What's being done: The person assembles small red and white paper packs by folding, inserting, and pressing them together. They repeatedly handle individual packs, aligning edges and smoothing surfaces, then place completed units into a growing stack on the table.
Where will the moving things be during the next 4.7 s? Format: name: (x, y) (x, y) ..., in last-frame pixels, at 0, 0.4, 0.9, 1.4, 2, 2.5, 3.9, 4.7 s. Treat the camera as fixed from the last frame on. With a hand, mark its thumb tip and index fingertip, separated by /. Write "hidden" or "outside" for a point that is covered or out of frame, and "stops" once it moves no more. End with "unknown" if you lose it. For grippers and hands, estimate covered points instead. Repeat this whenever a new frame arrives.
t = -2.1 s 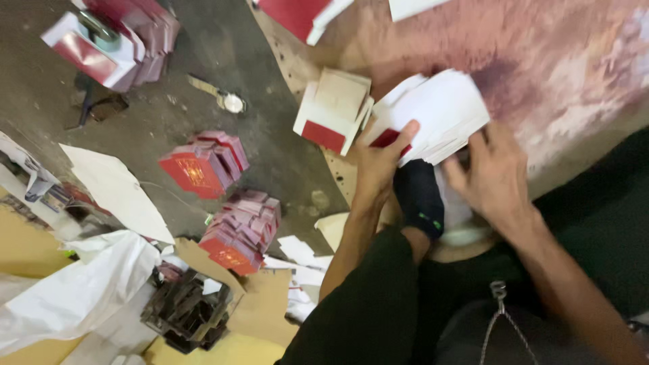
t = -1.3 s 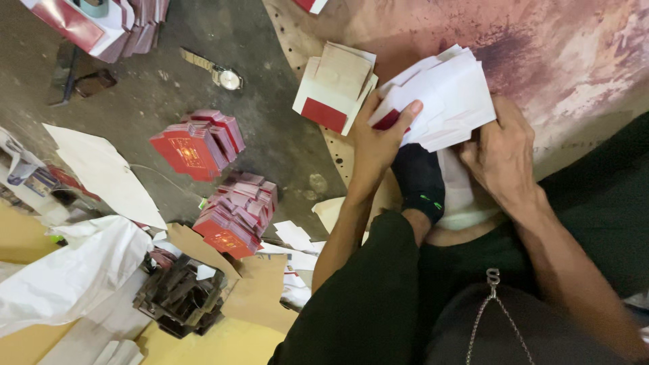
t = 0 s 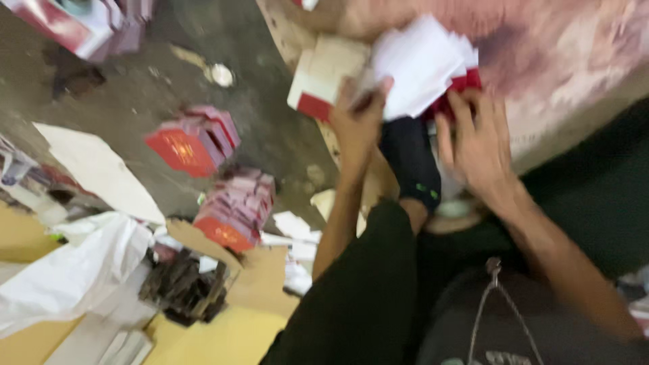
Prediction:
bunch of red and white paper blanks: (418, 69) (426, 88) (402, 80) (419, 89) (431, 101) (431, 78) (399, 88) (432, 89)
left hand: (409, 108)/(398, 91) (411, 101)/(393, 82) (386, 99)/(376, 88) (401, 105)/(388, 100) (422, 105)/(404, 96) (407, 99)/(401, 95) (402, 99)/(393, 106) (404, 113)/(396, 101)
right hand: (452, 122)/(461, 98) (453, 116)/(458, 95) (456, 117)/(473, 93) (451, 123)/(458, 107) (456, 115)/(462, 93) (450, 113)/(457, 89) (449, 124)/(452, 95) (446, 128)/(453, 105)

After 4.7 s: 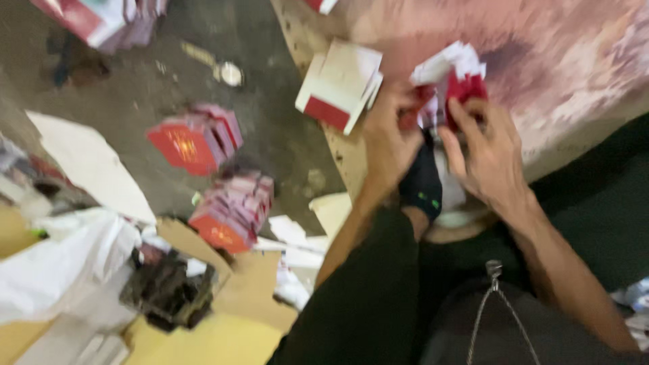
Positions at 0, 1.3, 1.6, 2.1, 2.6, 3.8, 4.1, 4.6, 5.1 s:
bunch of red and white paper blanks: (446, 89) (419, 97) (417, 105) (369, 116) (369, 116) hidden hidden hidden hidden
stack of cream and red paper blanks: (340, 86) (340, 86) (340, 86) (323, 98) (353, 115) (411, 117) (432, 112) (437, 109) (430, 114)
left hand: (408, 117)/(400, 104) (412, 115)/(412, 84) (426, 129)/(434, 88) (325, 116)/(314, 103) (358, 130)/(354, 114) (373, 140)/(373, 112) (397, 133)/(395, 98) (400, 111)/(396, 91) (391, 107)/(390, 103)
right hand: (449, 132)/(456, 109) (444, 123)/(440, 98) (451, 121)/(449, 87) (343, 100)/(359, 72) (398, 128)/(400, 113) (464, 205)/(459, 176) (465, 123)/(472, 103) (468, 115)/(477, 89) (469, 117)/(473, 93)

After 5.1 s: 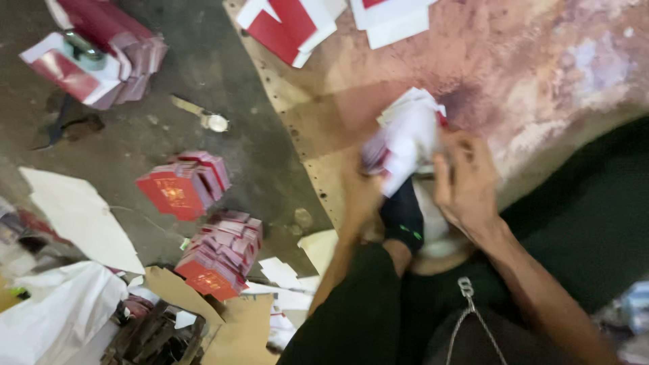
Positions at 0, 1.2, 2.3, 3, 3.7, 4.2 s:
stack of cream and red paper blanks: (404, 144) (414, 154) (389, 133) (371, 126) (371, 110) (363, 134)
left hand: (369, 138)/(368, 135) (367, 138)/(370, 127) (376, 150)/(368, 136) (365, 147)/(362, 138) (396, 160)/(386, 143) (350, 145)/(331, 130)
right hand: (435, 146)/(436, 126) (432, 158)/(441, 136) (425, 168)/(430, 150) (412, 166)/(421, 141) (406, 154)/(413, 133) (420, 160)/(422, 147)

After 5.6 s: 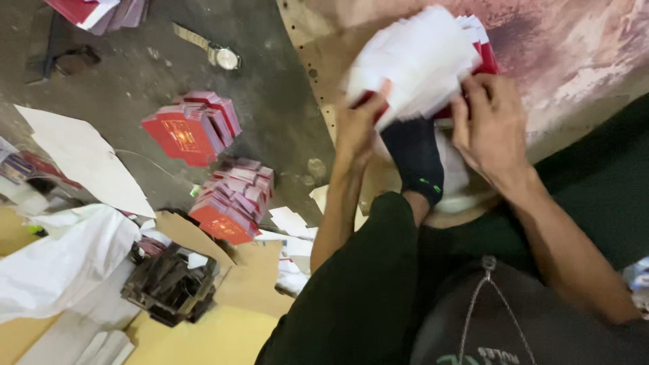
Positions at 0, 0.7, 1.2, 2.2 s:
stack of cream and red paper blanks: (408, 67) (412, 59) (420, 62) (421, 58)
left hand: (400, 82)/(395, 71) (410, 106)/(407, 85) (418, 70)/(402, 54) (417, 71)/(399, 54)
right hand: (457, 106)/(465, 84) (459, 99)/(467, 74) (464, 96)/(471, 68) (461, 91)/(471, 59)

